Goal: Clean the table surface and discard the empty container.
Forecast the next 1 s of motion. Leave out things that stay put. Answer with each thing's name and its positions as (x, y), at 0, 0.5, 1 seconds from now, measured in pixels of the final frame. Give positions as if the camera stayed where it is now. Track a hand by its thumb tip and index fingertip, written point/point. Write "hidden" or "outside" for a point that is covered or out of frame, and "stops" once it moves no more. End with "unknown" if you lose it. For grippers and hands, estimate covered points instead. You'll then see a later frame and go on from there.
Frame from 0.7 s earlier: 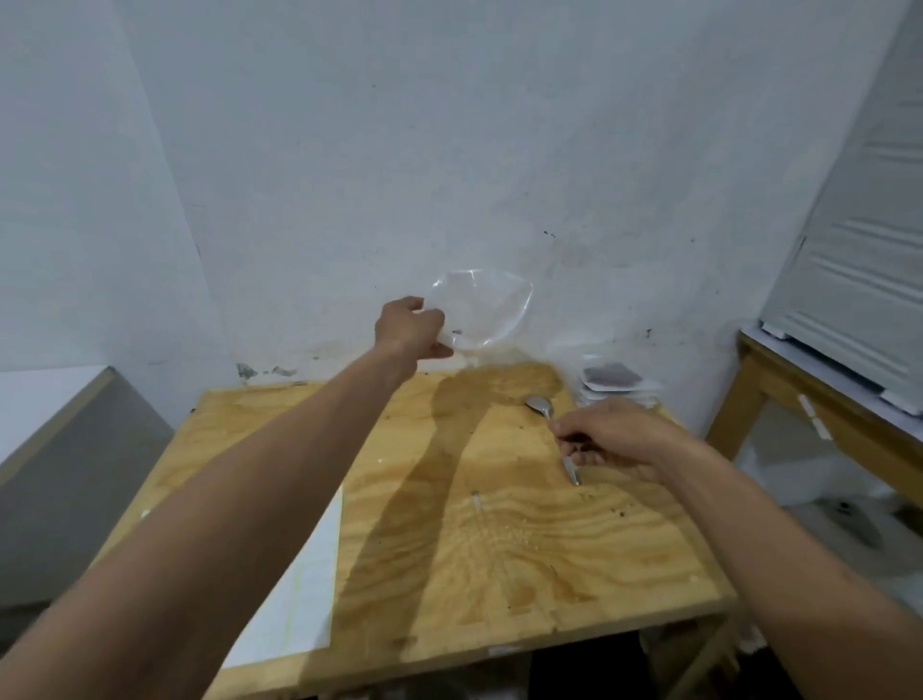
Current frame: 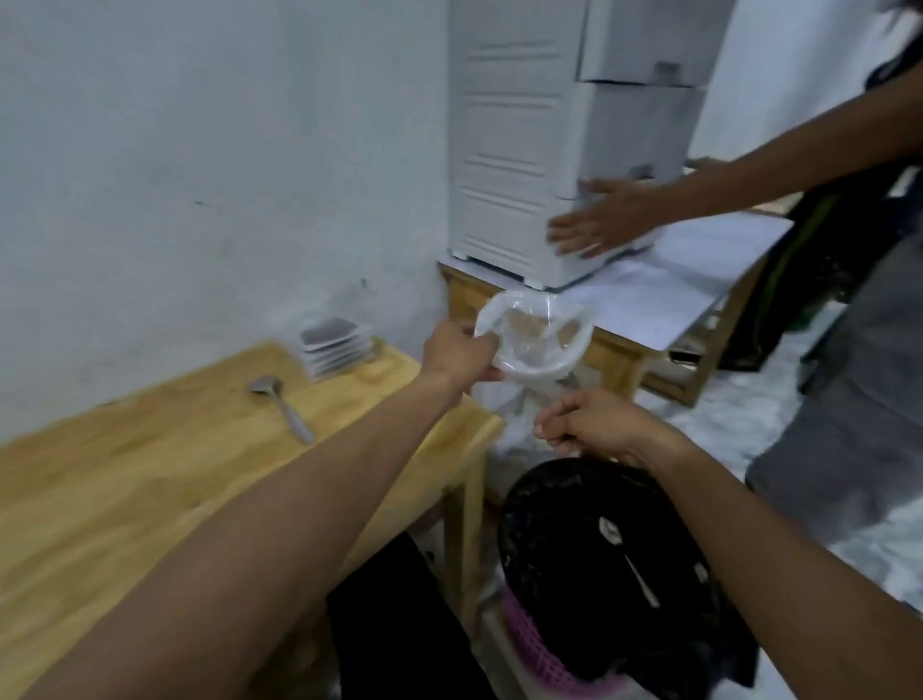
clear plastic container: (535, 335) (608, 483) (591, 538)
left hand: (491, 343)/(497, 345) (581, 480)/(575, 492) (563, 520)/(552, 511)
right hand: (540, 435)/(539, 431) (621, 551)/(629, 564) (604, 553)/(604, 564)

